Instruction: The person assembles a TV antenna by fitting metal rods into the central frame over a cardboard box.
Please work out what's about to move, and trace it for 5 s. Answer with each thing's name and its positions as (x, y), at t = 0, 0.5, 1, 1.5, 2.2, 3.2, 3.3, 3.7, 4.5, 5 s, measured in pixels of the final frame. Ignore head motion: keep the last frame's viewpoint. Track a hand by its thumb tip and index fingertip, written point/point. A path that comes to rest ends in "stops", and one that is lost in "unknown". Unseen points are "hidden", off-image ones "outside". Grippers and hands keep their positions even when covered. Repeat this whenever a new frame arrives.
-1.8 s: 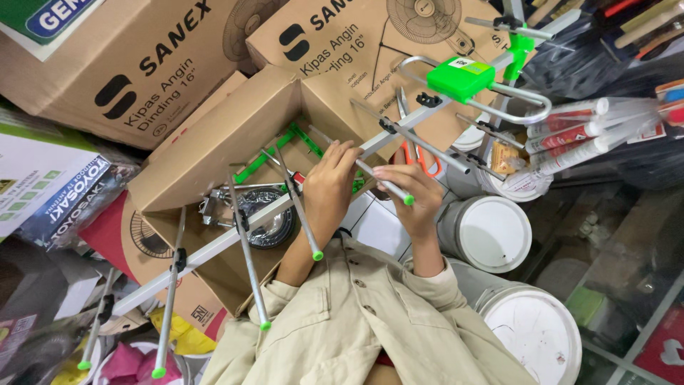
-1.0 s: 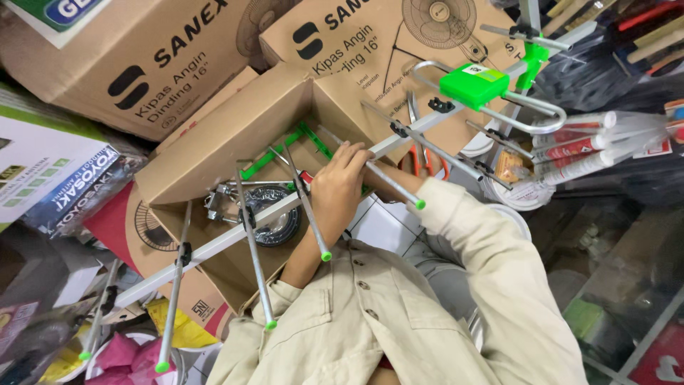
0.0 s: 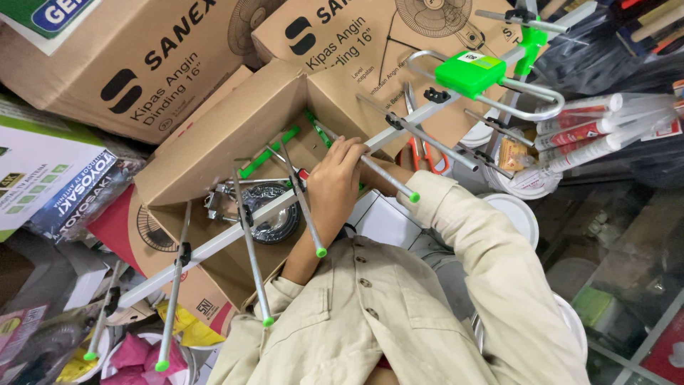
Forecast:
small green end cap: hidden hidden (408, 169) (437, 168) (469, 169) (467, 170) (467, 170) (469, 171) (473, 168) (523, 145)
left hand: (358, 163)/(363, 149) (361, 161)/(364, 150) (359, 159)/(363, 149) (360, 158)/(364, 147) (361, 161)/(365, 151) (364, 163)/(367, 152) (364, 162)/(367, 153) (365, 161)/(367, 151) (361, 173)/(356, 137) (366, 200)/(358, 163)
right hand: (356, 172)/(352, 165) (364, 177)/(359, 167) (407, 176)/(405, 162) (441, 171)/(428, 171) (480, 173)/(469, 175) (484, 171)/(456, 180) (484, 171)/(456, 180) (483, 166)/(458, 180) (409, 136)/(413, 123) (412, 103)/(413, 93)

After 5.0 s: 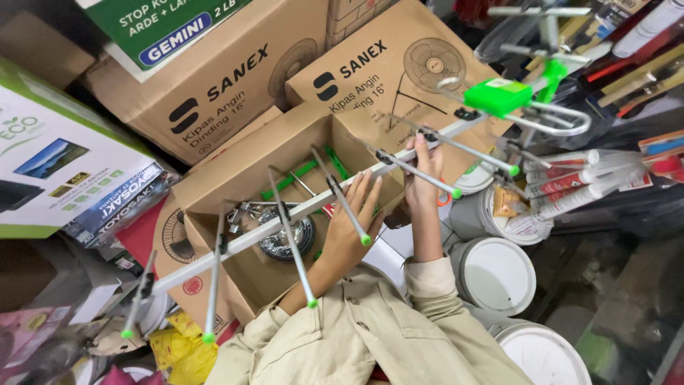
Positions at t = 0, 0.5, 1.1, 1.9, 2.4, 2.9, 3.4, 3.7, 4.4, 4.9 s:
silver and green TV antenna: (385, 165) (421, 152) (430, 116) (425, 108) (428, 108) (422, 110) (413, 131) (418, 129) (415, 104) (408, 111)
small green end cap: (514, 170) (556, 231) (490, 215) hidden hidden hidden hidden hidden hidden hidden
left hand: (382, 213)/(378, 179) (370, 230)/(378, 203) (325, 214)/(335, 199) (317, 211)/(329, 203) (326, 208)/(313, 187) (304, 239)/(299, 215) (258, 237)/(252, 221) (275, 244)/(282, 241) (309, 244)/(312, 236) (310, 246)/(310, 242)
right hand: (420, 137)/(421, 129) (469, 122)/(471, 102) (475, 110)/(471, 100) (469, 98)/(454, 85) (475, 93)/(460, 95) (464, 91)/(452, 97) (456, 105)/(446, 110) (457, 105)/(435, 108) (435, 82)/(423, 87) (449, 135)/(453, 124)

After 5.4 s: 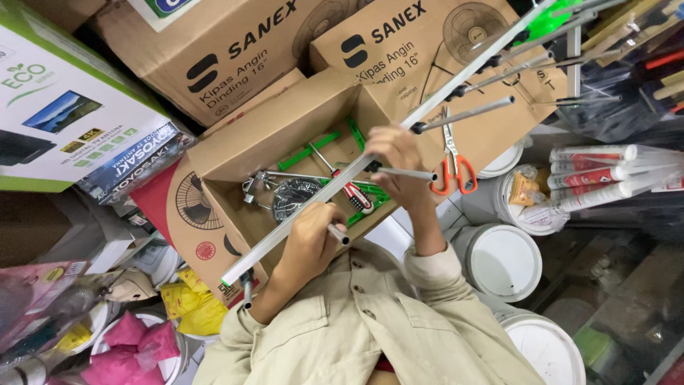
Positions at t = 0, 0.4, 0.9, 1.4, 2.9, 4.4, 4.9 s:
silver and green TV antenna: (451, 86) (455, 82) (461, 63) (457, 62) (442, 58) (424, 72) (431, 66)
left hand: (338, 228)/(340, 223) (349, 231)/(348, 226) (358, 232)/(345, 195) (288, 248)/(285, 204) (328, 213)/(344, 220) (341, 212)/(351, 219) (341, 213)/(351, 219)
right hand: (378, 174)/(370, 153) (371, 158)/(387, 145) (385, 136)/(398, 130) (362, 144)/(382, 137) (372, 176)/(368, 172) (346, 218)/(363, 206) (346, 214)/(351, 202)

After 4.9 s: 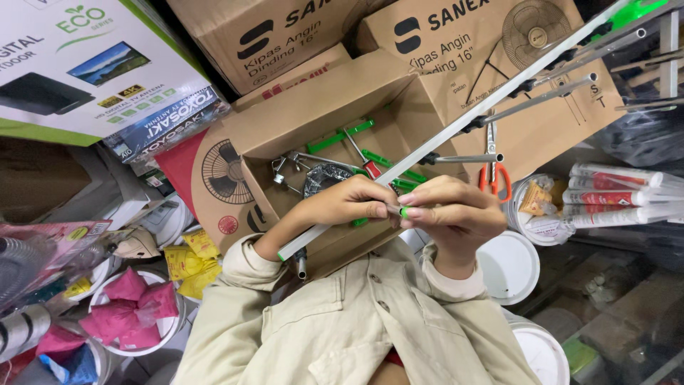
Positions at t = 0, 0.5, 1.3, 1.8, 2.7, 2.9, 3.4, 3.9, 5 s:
small green end cap: (404, 212) (399, 211) hidden hidden (404, 219) (402, 219) (388, 200) (397, 199) (410, 200)
left hand: (387, 213)/(394, 220) (386, 213)/(391, 219) (381, 218)/(393, 219) (355, 224)/(381, 206) (323, 278)/(311, 269) (325, 285)/(313, 269) (323, 278)/(312, 265) (322, 273)/(312, 263) (317, 273)/(317, 269)
right hand: (408, 220)/(415, 209) (398, 218)/(410, 209) (389, 227)/(404, 217) (392, 227)/(407, 214) (442, 212)/(439, 203) (427, 196)/(422, 191) (411, 190)/(406, 188) (389, 177)/(386, 171) (401, 188)/(395, 184)

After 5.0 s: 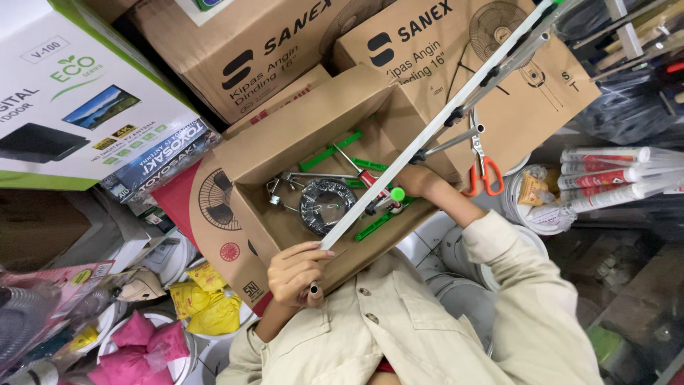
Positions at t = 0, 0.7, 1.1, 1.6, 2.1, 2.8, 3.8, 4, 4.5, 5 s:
silver and green TV antenna: (483, 71) (494, 64) (504, 60) (515, 54) (524, 57) (519, 60) (498, 75) stops
small green end cap: (398, 194) (427, 156) (444, 159) (434, 164) (466, 156) (483, 106) stops
small green end cap: hidden hidden hidden (394, 164) (420, 138) (429, 127) (413, 231) (382, 228) (380, 230) hidden
left hand: (318, 277)/(318, 274) (326, 277)/(331, 264) (339, 301)/(338, 276) (332, 316)/(332, 288) (354, 298)/(356, 270) (375, 241)/(371, 228) (382, 233)/(375, 226) (383, 232)/(378, 228) (384, 236)/(379, 228) (381, 231)/(378, 225)
right hand: (394, 187)/(387, 184) (419, 175)/(418, 166) (394, 179)/(404, 135) (395, 180)/(399, 145) (417, 150)/(419, 145) (425, 134)/(429, 121) (408, 238)/(423, 225) (384, 230)/(389, 222) (381, 230)/(385, 221) (375, 239)/(379, 224)

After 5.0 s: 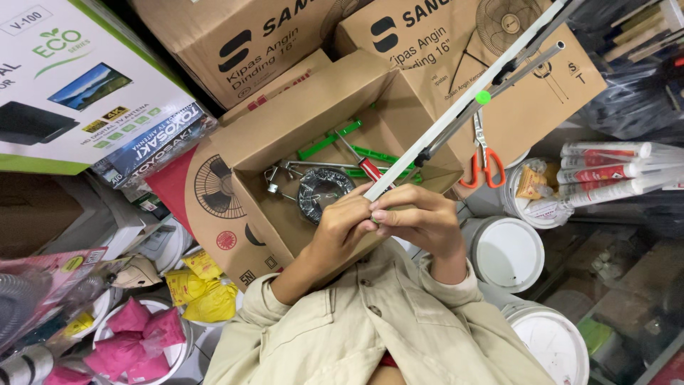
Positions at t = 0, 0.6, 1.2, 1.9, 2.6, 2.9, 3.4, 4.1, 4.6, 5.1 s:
silver and green TV antenna: (500, 62) (501, 65) (523, 45) (505, 58) (496, 59) (513, 53) (514, 34) (514, 46) (473, 58) (461, 70)
small green end cap: (483, 97) (483, 105) (472, 108) (446, 94) (394, 93) (408, 119) (405, 103) (369, 114) (338, 119) (284, 158)
small green end cap: hidden hidden hidden (354, 212) (318, 215) (322, 223) (332, 216) (279, 243) (230, 253) (212, 259)
left hand: (381, 223)/(378, 217) (379, 224)/(374, 225) (374, 223)/(371, 225) (356, 213)/(358, 219) (333, 218)/(331, 213) (334, 224)/(329, 218) (344, 220)/(339, 218) (292, 258)/(302, 229) (248, 253)/(228, 236) (390, 195)/(393, 171)
right hand: (374, 231)/(379, 216) (374, 234)/(380, 221) (370, 232)/(378, 221) (511, 141)/(516, 116) (458, 95)/(435, 100) (475, 95)/(455, 84) (510, 56)/(532, 32) (489, 60)/(481, 56) (440, 82)/(441, 72) (417, 96)/(420, 99)

